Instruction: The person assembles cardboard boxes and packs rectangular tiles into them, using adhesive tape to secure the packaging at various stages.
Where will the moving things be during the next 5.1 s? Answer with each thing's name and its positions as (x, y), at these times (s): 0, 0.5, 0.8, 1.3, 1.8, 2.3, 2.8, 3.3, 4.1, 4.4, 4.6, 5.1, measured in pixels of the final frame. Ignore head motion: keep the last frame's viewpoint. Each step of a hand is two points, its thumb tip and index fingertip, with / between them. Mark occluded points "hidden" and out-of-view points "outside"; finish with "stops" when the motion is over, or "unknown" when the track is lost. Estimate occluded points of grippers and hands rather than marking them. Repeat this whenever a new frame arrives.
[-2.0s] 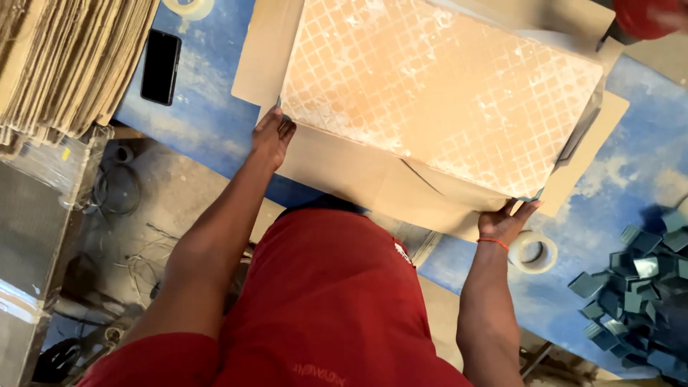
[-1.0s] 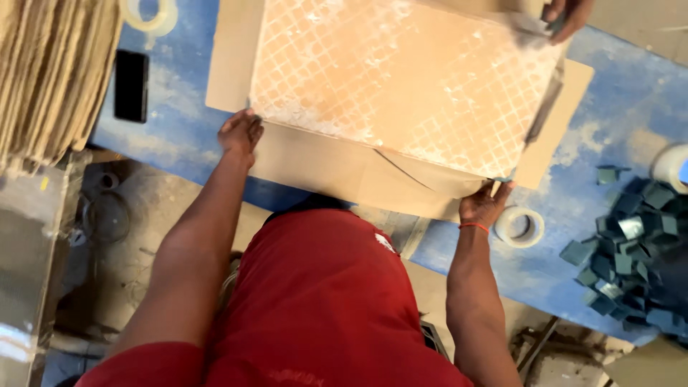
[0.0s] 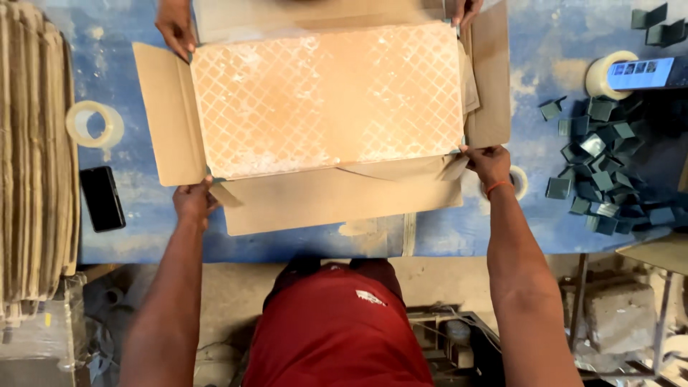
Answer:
yellow cardboard box with tiles: (328, 105) (318, 105) (328, 107) (340, 95) (338, 84) (365, 118) (369, 179) (459, 315) outside outside outside outside
left hand: (211, 178)/(206, 180) (200, 181)/(197, 178) (251, 163)/(203, 171) (285, 177)/(225, 158) (251, 163)/(201, 118) (217, 71)/(232, 80) (260, 94)/(257, 100) (434, 169)/(418, 164) (517, 366)/(545, 377) outside outside (491, 386)/outside
right hand: (462, 147)/(471, 148) (461, 161)/(462, 146) (454, 162)/(446, 144) (465, 171)/(453, 154) (445, 146)/(465, 123) (466, 159)/(479, 130) (447, 246)/(470, 226) outside outside outside outside outside

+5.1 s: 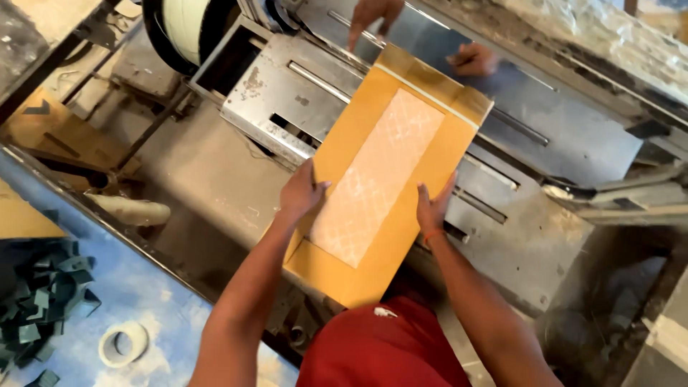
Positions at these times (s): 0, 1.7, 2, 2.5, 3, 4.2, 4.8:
yellow cardboard box with tiles: (376, 178) (348, 211) hidden hidden hidden hidden hidden
dark plastic corner protector: hidden hidden hidden (65, 333) outside outside outside
left hand: (328, 182)/(308, 155) (265, 374)/(263, 364) (193, 385)/(196, 376) outside outside outside outside
right hand: (419, 183)/(454, 171) (361, 274)/(358, 250) (146, 355)/(130, 341) (63, 332)/(69, 322) outside outside outside

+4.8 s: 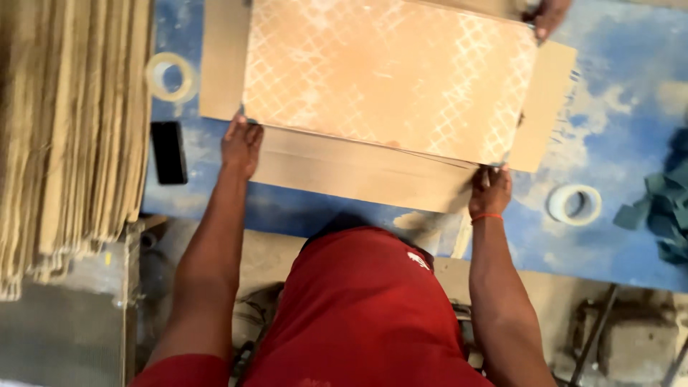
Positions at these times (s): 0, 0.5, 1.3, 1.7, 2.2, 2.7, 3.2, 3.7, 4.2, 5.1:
yellow cardboard box with tiles: (387, 80) (387, 80) (391, 81) (375, 76) (375, 66) (371, 71) (378, 77) (376, 58) (391, 64) (418, 187)
dark plastic corner protector: (499, 164) (503, 157) (505, 160) (496, 152) (495, 146) hidden hidden hidden hidden hidden
left hand: (240, 117)/(243, 109) (245, 120)/(248, 112) (246, 119)/(247, 113) (241, 124)/(224, 124) (239, 112)/(239, 109) (230, 115)/(228, 109) (252, 123)/(237, 110) (281, 112)/(241, 84) (285, 138)/(272, 105) unknown
right hand: (507, 166)/(503, 161) (512, 161)/(504, 156) (514, 161)/(499, 174) (499, 154)/(509, 160) (498, 147)/(505, 147) (484, 170)/(504, 127) (483, 170)/(488, 137) (475, 159)/(466, 151) (476, 153)/(486, 133) (466, 256)/(488, 241)

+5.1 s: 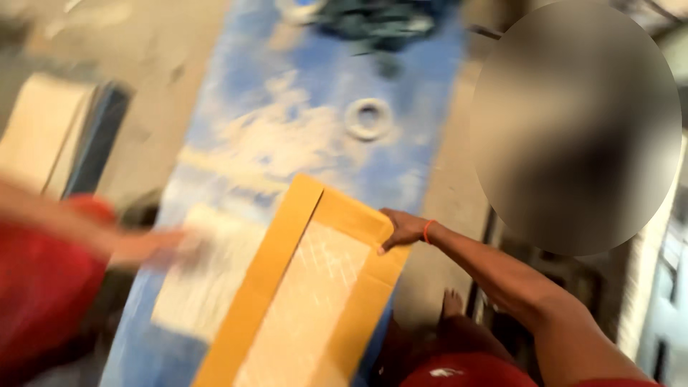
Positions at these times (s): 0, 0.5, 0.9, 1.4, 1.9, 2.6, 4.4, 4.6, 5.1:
yellow cardboard box with tiles: (301, 306) (512, 238) (658, 251) (681, 237) (664, 241) (646, 238) outside outside hidden
right hand: (381, 252)/(375, 217) (600, 289)/(622, 258) outside (657, 281)/(685, 313) (658, 282)/(685, 315) (654, 281)/(682, 312) (578, 262)/(588, 255) (541, 172)/(539, 169) (423, 41)/(438, 30)

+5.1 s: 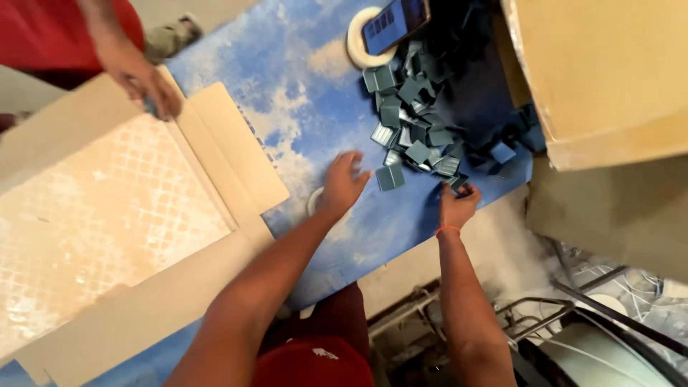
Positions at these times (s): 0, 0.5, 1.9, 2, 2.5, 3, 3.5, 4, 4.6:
yellow cardboard box with tiles: (97, 236) (97, 236) (97, 236) (97, 236) (97, 236) (97, 236) (90, 219) (75, 230) (22, 260)
dark plastic corner protector: (384, 137) (387, 133) (94, 314) (84, 344) (67, 342) (52, 339) (38, 337) (36, 338) hidden
dark plastic corner protector: (458, 184) (428, 212) (227, 201) (228, 200) (242, 188) (221, 203) (228, 190) (202, 203) hidden
left hand: (371, 176)/(361, 156) (380, 136)/(380, 134) (85, 312)/(89, 302) (68, 334)/(75, 329) (20, 333)/(27, 335) (6, 340)/(43, 329) (31, 340)/(32, 336) (37, 335)/(29, 337) (7, 318)/outside
right hand: (446, 182)/(468, 184) (418, 209)/(436, 198) (217, 202)/(230, 189) (217, 199)/(227, 190) (232, 190)/(240, 173) (222, 205)/(224, 196) (225, 194)/(246, 184) (210, 219)/(206, 203) (191, 264)/(155, 252)

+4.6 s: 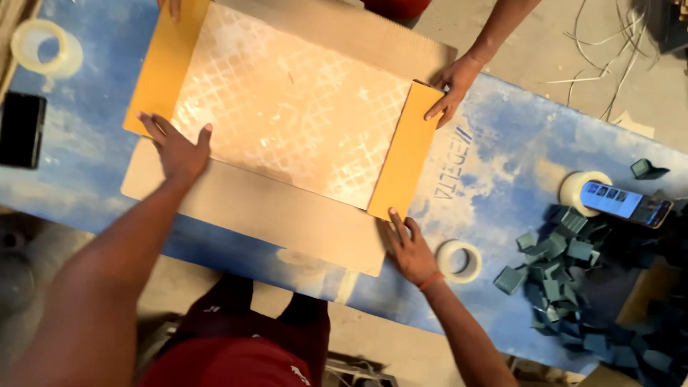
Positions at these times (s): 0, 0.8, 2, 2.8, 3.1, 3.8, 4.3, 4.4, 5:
yellow cardboard box with tiles: (290, 112) (330, 165) outside outside outside outside outside outside outside
left hand: (211, 126)/(149, 115) (213, 152)/(198, 116) unknown
right hand: (388, 251)/(385, 221) (412, 243)/(451, 226) outside outside outside outside outside outside outside

